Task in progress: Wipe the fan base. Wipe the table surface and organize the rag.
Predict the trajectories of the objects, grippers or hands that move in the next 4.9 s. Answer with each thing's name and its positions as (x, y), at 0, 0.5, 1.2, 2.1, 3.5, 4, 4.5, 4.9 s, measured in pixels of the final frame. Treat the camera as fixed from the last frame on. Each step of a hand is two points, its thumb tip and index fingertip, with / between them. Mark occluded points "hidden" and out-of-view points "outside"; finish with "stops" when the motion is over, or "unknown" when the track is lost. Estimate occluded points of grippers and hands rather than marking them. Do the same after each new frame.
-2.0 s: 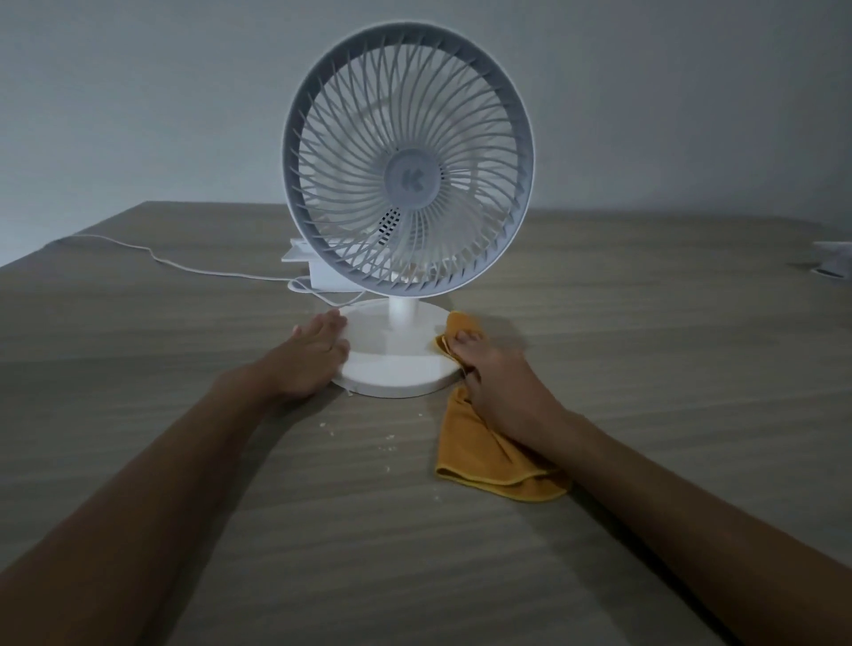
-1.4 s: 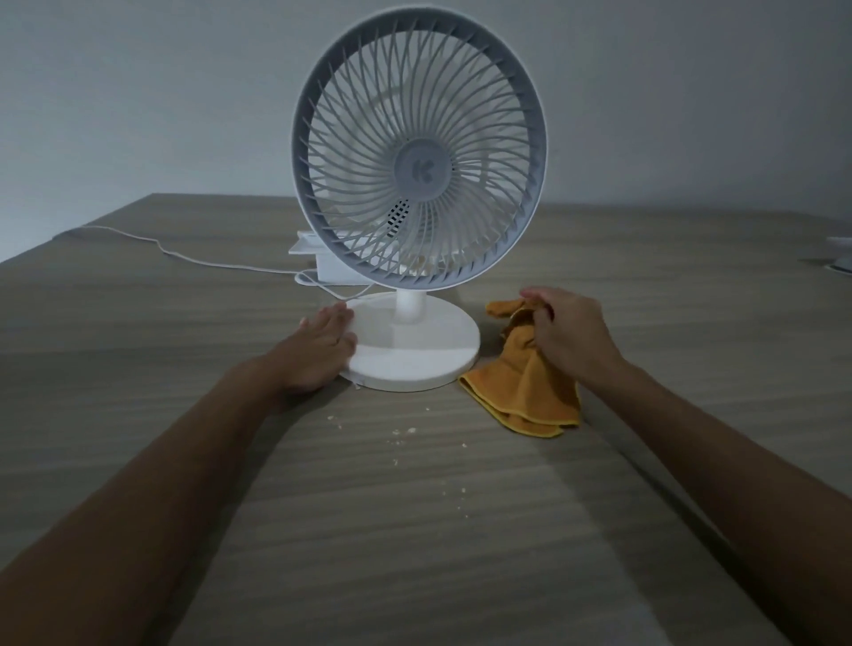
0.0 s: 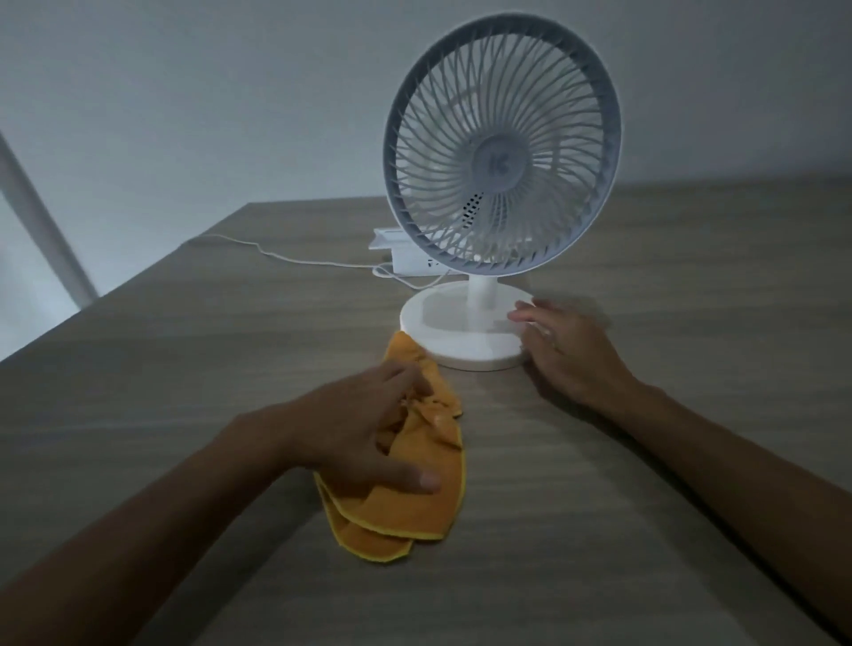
orange cleaning rag: (399, 459) (360, 303) (400, 298) (408, 424) (464, 394) (636, 535) (475, 430) (594, 474)
left hand: (434, 470)/(436, 386) (357, 268)/(350, 262) (400, 296)/(403, 298) (396, 416)/(416, 388) (443, 374)/(441, 388) (599, 540)/(614, 491) (455, 440)/(480, 412) (568, 477)/(609, 434)
right hand: (525, 327)/(508, 316) (482, 366)/(486, 315) (482, 372)/(489, 331) (486, 364)/(494, 323) (559, 317)/(553, 315) (590, 316)/(582, 355) (583, 317)/(570, 329) (596, 313)/(583, 353)

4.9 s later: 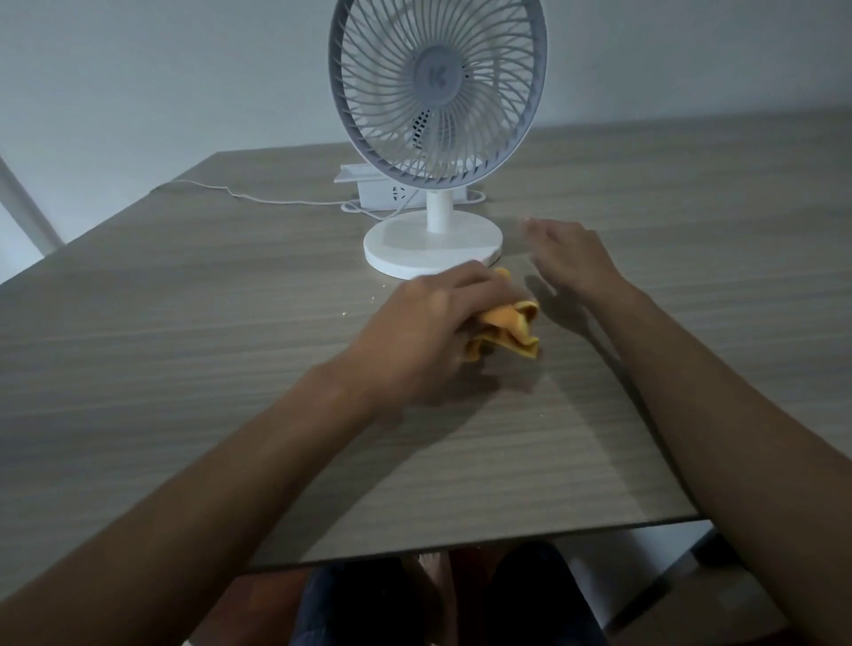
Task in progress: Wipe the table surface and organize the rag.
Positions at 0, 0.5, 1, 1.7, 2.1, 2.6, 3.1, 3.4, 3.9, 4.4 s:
orange cleaning rag: (503, 324) (479, 328) (357, 285) (395, 296) (404, 302) (406, 302) (299, 300) (313, 325) (456, 300) (357, 291)
left hand: (483, 328)/(521, 299) (442, 342)/(493, 325) (340, 287)/(350, 271) (342, 234)/(351, 229) (371, 245)/(371, 228) (352, 228)/(364, 242) (313, 212)/(344, 221) (299, 207)/(330, 219) (358, 208)/(378, 219) (346, 193)/(376, 225)
right hand: (529, 216)/(521, 256) (531, 215)/(520, 251) (461, 251)/(473, 279) (421, 265)/(421, 234) (396, 308)/(388, 297) (398, 307)/(387, 295) (294, 304)/(286, 292) (313, 330)/(299, 319) (449, 307)/(437, 296) (349, 298)/(343, 289)

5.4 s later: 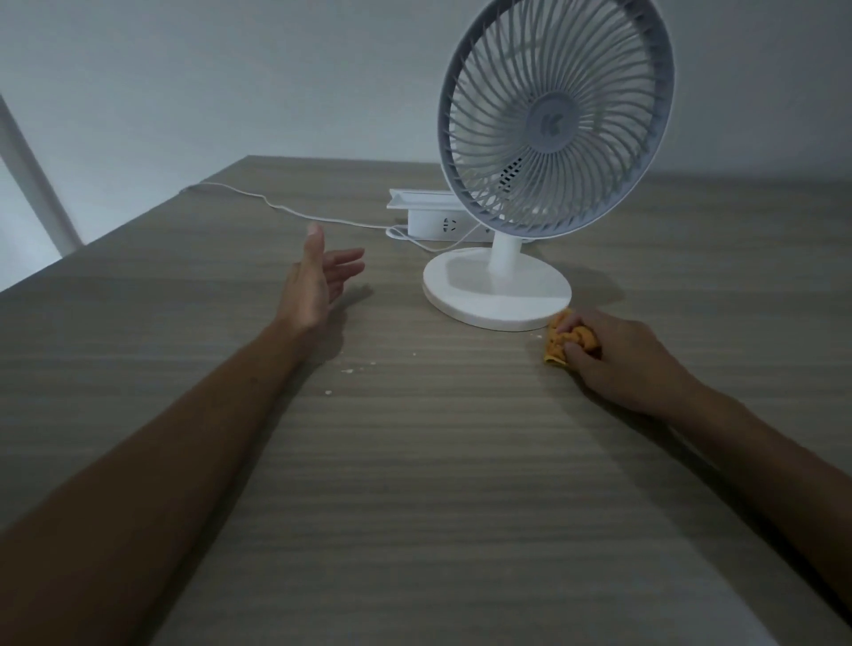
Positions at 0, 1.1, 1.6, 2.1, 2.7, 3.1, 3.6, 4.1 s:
orange cleaning rag: (568, 341) (364, 336) (411, 312) (426, 295) (435, 269) (412, 275) (378, 267) (384, 356)
left hand: (311, 226)/(366, 250) (321, 235)/(358, 268) (372, 289)/(377, 277) (373, 256)/(380, 244) (379, 196)/(386, 186) (381, 220)/(363, 211) (314, 269)/(320, 251) (392, 349)/(387, 307)
right hand: (565, 347)/(558, 336) (355, 316)/(370, 296) (413, 267)/(427, 266) (450, 249)/(452, 241) (474, 214)/(467, 201) (451, 231)/(432, 193) (418, 264)/(400, 250) (403, 363)/(400, 346)

